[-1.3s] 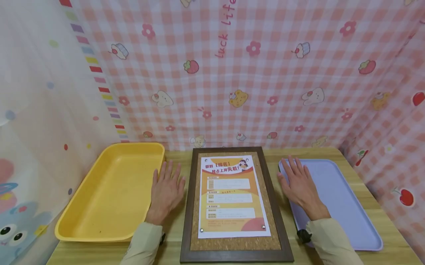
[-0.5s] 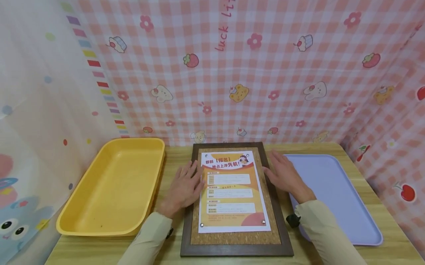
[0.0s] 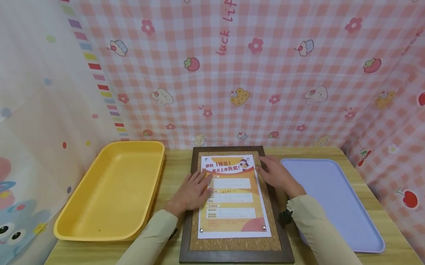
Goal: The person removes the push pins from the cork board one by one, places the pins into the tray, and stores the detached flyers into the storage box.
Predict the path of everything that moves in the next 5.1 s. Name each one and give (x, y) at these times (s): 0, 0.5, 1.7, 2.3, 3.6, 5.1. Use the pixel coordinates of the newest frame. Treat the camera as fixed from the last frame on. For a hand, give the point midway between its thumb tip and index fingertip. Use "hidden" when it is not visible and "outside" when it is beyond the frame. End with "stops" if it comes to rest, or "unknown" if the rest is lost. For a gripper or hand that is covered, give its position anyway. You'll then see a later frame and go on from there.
right hand: (254, 161) (249, 160) (247, 156) stops

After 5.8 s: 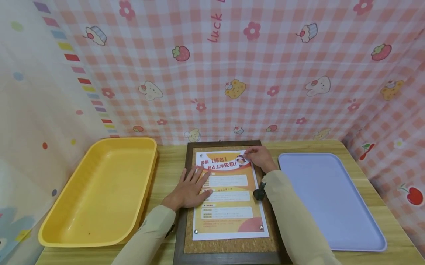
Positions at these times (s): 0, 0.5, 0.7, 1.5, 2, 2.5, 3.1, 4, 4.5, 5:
silver push pin: (244, 155) (244, 154) (244, 154) (245, 155) (245, 154) (245, 154) (246, 155) (248, 153) (252, 153) (258, 155)
right hand: (242, 154) (243, 154) (243, 154) (243, 155) (242, 154) (242, 155) (244, 155) (244, 151) (249, 153) (255, 153)

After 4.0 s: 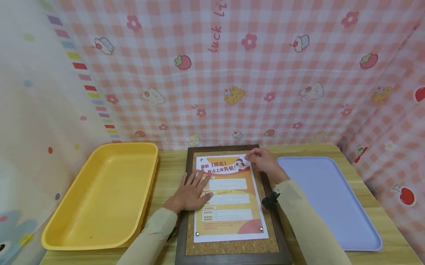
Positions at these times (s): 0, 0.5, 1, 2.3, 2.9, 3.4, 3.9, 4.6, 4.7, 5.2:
silver push pin: (246, 156) (251, 157) (256, 158) (275, 160) (281, 162) stops
right hand: (243, 155) (248, 156) (254, 156) (269, 158) (276, 160) stops

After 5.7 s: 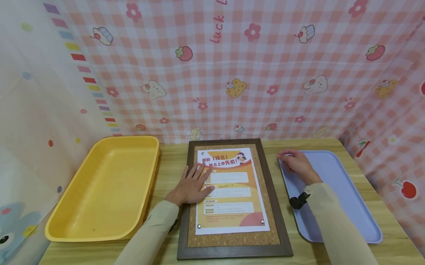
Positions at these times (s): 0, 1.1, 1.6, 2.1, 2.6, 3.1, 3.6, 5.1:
right hand: (274, 155) (260, 167) (255, 176) (254, 187) (256, 205) (258, 215) (260, 220) (258, 220)

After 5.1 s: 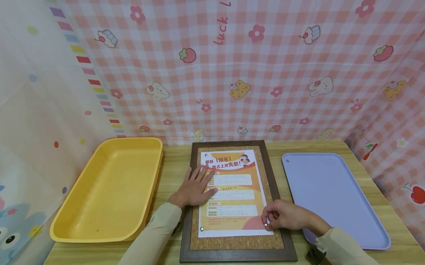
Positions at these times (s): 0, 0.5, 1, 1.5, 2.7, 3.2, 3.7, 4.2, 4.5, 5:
silver push pin: (266, 225) (266, 225) (266, 225) (266, 225) (267, 226) (267, 227) (267, 226) (266, 223) (266, 220) (265, 214)
right hand: (261, 223) (262, 223) (262, 222) (263, 221) (263, 224) (264, 225) (263, 222) (263, 217) (263, 215) (263, 209)

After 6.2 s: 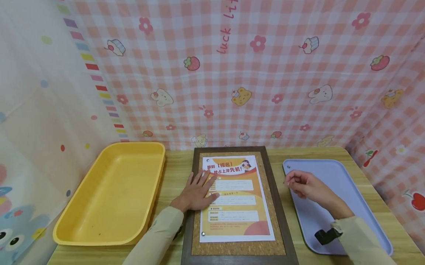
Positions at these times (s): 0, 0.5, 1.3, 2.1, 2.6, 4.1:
silver push pin: (286, 183) (290, 178) (295, 173) (297, 173) (295, 176) hidden
right hand: (281, 181) (286, 176) (289, 171) (292, 170) (291, 173) (288, 171)

